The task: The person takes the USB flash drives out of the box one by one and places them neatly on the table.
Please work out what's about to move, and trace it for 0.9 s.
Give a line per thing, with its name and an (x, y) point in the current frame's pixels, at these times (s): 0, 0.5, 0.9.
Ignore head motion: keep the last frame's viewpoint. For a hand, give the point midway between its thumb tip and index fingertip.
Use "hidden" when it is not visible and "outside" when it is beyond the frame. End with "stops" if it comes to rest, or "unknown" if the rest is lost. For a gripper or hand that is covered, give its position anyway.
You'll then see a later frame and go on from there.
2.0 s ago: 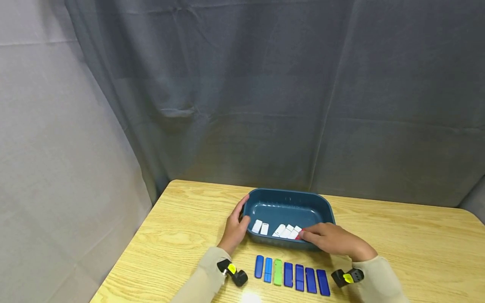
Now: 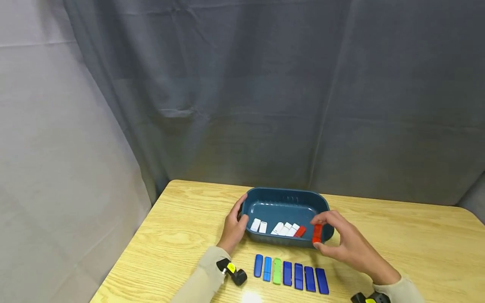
red USB flash drive: (317, 234) (319, 260) (324, 280)
right hand: (318, 232) (321, 258) (326, 277)

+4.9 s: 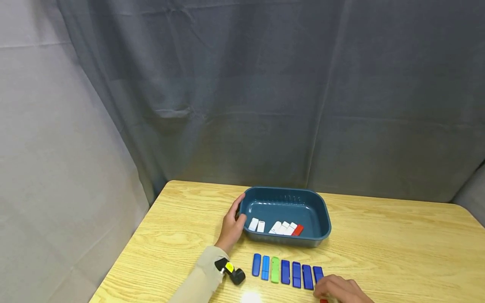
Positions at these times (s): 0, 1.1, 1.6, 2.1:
right hand: (316, 297) (303, 243) (301, 227) (299, 223)

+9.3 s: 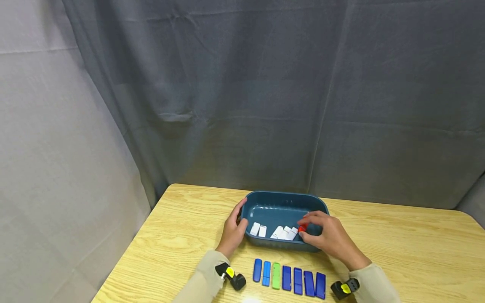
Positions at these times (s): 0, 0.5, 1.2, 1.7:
red USB flash drive: (302, 228) (302, 229) (301, 247) (303, 273)
right hand: (305, 227) (304, 229) (303, 252) (302, 274)

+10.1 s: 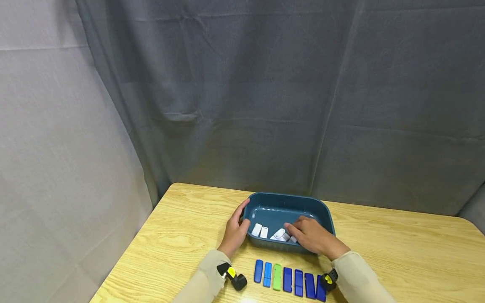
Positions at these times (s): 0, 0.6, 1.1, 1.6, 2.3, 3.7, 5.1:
right hand: (292, 229) (293, 229) (293, 230) (293, 231) (294, 228) (297, 229) (300, 237)

